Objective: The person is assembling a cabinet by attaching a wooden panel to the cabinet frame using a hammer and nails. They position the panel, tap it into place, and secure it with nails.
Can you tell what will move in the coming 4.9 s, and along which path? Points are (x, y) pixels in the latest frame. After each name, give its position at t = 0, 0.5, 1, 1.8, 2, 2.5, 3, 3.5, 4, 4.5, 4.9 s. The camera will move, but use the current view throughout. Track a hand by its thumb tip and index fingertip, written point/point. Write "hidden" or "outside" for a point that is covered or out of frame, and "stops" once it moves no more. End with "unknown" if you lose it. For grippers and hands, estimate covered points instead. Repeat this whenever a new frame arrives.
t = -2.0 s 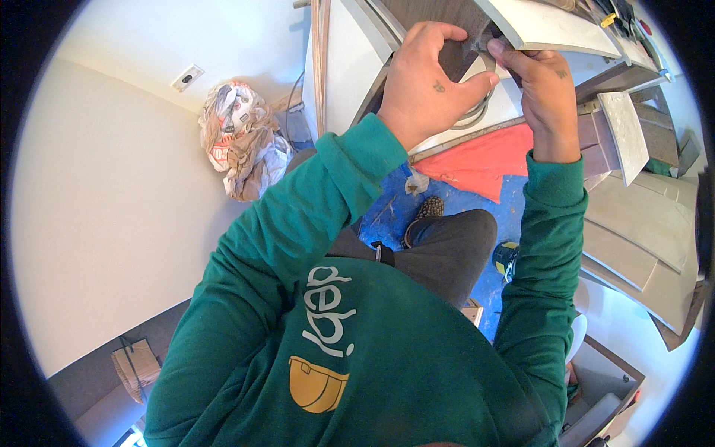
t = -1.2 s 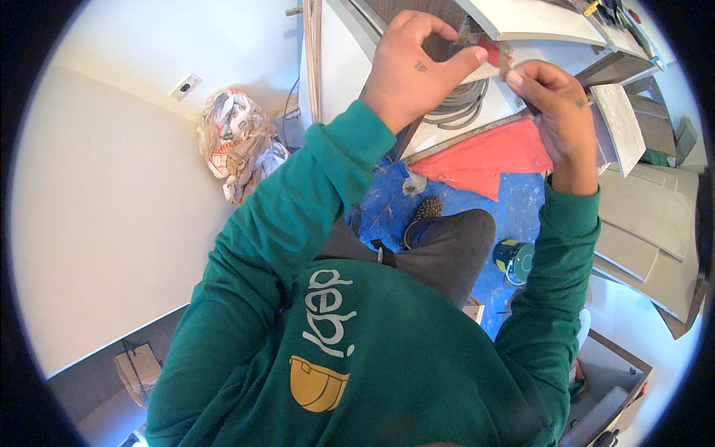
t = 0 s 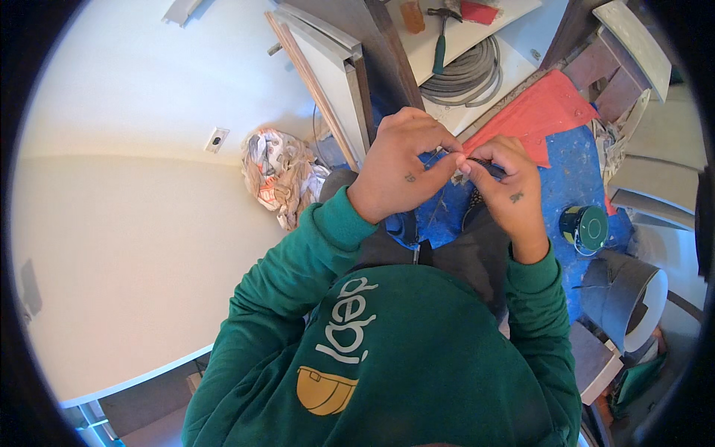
small triangular metal bracket: (460, 156) (444, 65) outside outside outside outside outside outside outside outside hidden
flat metal utility blade: (485, 168) (484, 165) (460, 176) (467, 174) (450, 175) (442, 168) (433, 168) (432, 140) hidden hidden hidden
left hand: (458, 163)/(454, 150) (424, 93)/(421, 77) outside (294, 445)/outside (344, 343)/(370, 339) (348, 206)/(343, 190) (352, 205)/(340, 182) (352, 204)/(340, 181) (355, 204)/(343, 180) (351, 205)/(340, 181) (349, 166)/(345, 158)
right hand: (466, 165)/(476, 162) (479, 150)/(476, 149) (457, 168)/(454, 168) (472, 162)/(470, 157) (454, 163)/(454, 161) (437, 170)/(439, 169) (433, 165)/(434, 168) (444, 130)/(443, 130) unknown

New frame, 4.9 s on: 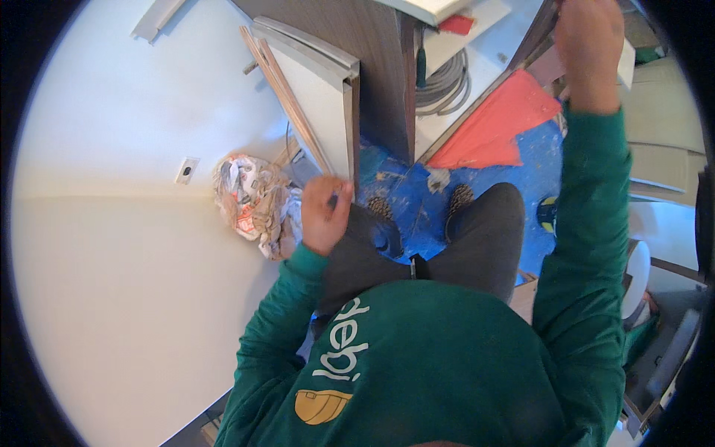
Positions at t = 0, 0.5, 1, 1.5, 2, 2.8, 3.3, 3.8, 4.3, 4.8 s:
left hand: (348, 190)/(341, 182) (383, 32)/(362, 23) (382, 19)/(366, 16) (378, 16)/(359, 9) (387, 8)/(371, 12) (378, 12)/(368, 18) (387, 17)/(374, 14) (392, 13)/(379, 9) (409, 66)/(401, 18) (416, 62)/(399, 10)
right hand: outside (401, 72)/(412, 44) (396, 75)/(409, 36) (403, 79)/(411, 32) (402, 81)/(410, 34) (409, 23)/(406, 24) (413, 21)/(408, 26) (417, 65)/(420, 26) (481, 188)/(486, 170) (483, 209)/(490, 194)

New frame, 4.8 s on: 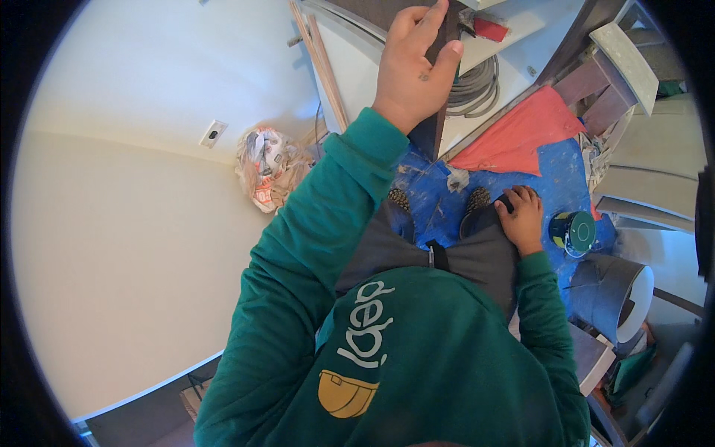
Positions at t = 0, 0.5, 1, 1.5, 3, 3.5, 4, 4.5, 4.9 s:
claw hammer with teal handle: (463, 45) (463, 45) (463, 45) (463, 45) hidden (530, 175) (499, 190) (504, 192) (510, 188)
left hand: (457, 42)/outside (449, 44)/(426, 8) (358, 220)/(351, 201) (446, 86)/(434, 46) (442, 187)/(437, 180) (434, 156)/(431, 153) (458, 24)/outside outside outside
right hand: (500, 204)/(508, 191) (499, 204)/(507, 192) (502, 204)/(508, 193) (506, 205)/(512, 196) (475, 62)/(474, 69) (515, 181)/(512, 190) (479, 180)/(478, 188) (484, 180)/(482, 189) (486, 180)/(484, 187)

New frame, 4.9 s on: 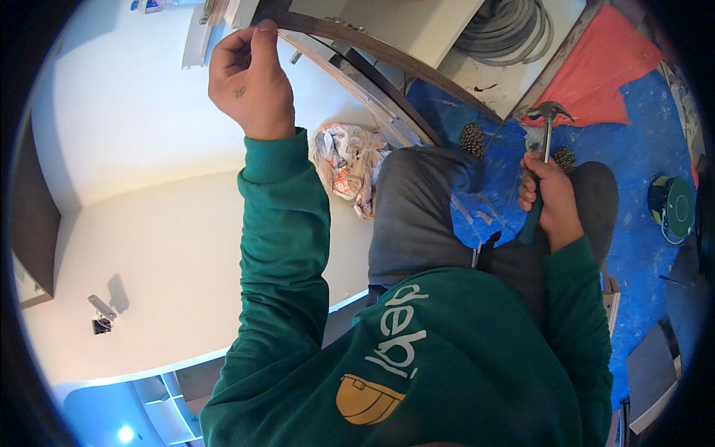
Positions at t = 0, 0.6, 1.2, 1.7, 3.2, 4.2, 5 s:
claw hammer with teal handle: (543, 168) (544, 165) (542, 154) (389, 96) (276, 135) (253, 110) (255, 133)
left hand: (266, 26)/(258, 31) (248, 32)/(256, 30) (271, 20)/(262, 30) (286, 30)/(278, 25) (327, 17)/(348, 15) (357, 8)/(361, 12) (336, 12)/(343, 18)
right hand: (527, 154)/(529, 162) (531, 153)/(531, 162) (532, 150)/(529, 153) (409, 86)/(399, 114) (370, 107)/(393, 96) (342, 64)/(381, 55) (367, 97)/(404, 89)

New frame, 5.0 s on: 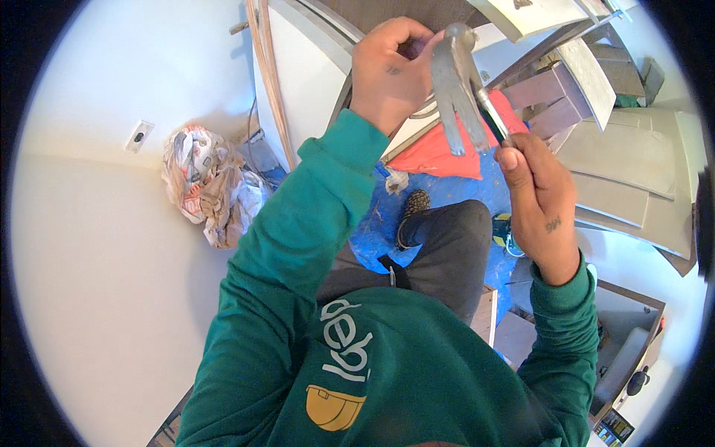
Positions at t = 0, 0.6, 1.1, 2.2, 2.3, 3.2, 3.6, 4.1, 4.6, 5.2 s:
claw hammer with teal handle: (502, 136) (486, 155) (456, 103) (448, 70) (444, 71) (456, 129) (453, 120) (433, 114) (429, 108) (453, 170)
left hand: (448, 44)/(433, 46) (447, 14)/(438, 6) (308, 194)/(308, 180) (313, 203)/(310, 186) (311, 204)/(309, 186) (310, 203)/(306, 186) (311, 204)/(303, 187) (312, 204)/(305, 185) (311, 205)/(304, 188) (337, 127)/(327, 105)
right hand: (503, 150)/(504, 152) (489, 159)/(458, 174) (466, 96)/(424, 120) (455, 39)/(441, 22) (453, 39)/(437, 21) (487, 119)/(425, 120) (473, 109)/(416, 109) (464, 99)/(401, 107) (458, 94)/(393, 106) (465, 156)/(435, 169)

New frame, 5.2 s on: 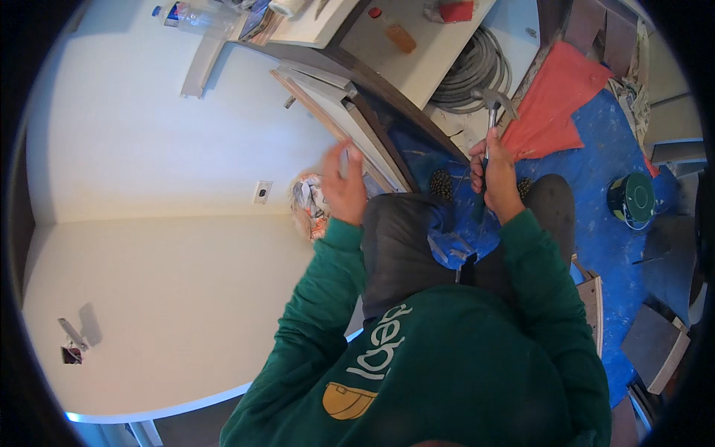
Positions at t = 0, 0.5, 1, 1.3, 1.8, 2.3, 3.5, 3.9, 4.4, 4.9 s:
claw hammer with teal handle: (489, 148) (503, 153) (503, 149) (502, 150) (501, 151) (501, 151) (503, 151) (505, 151) (513, 148) (469, 142)
left hand: (356, 152)/(347, 139) (333, 49)/(316, 68) (297, 58)/(296, 63) (294, 57)/(289, 62) (323, 76)/(296, 61) (340, 79)/(298, 63) (296, 62)/(280, 61) (315, 51)/(283, 56) (330, 47)/(294, 57) (406, 199)/(390, 184)
right hand: (493, 128)/(473, 153) (502, 126)/(493, 153) (499, 123)/(491, 149) (498, 124)/(491, 150) (494, 126)/(490, 150) (495, 126)/(491, 150) (499, 127)/(493, 147) (499, 127)/(494, 148) (509, 126)/(503, 140) (467, 137)/(458, 162)

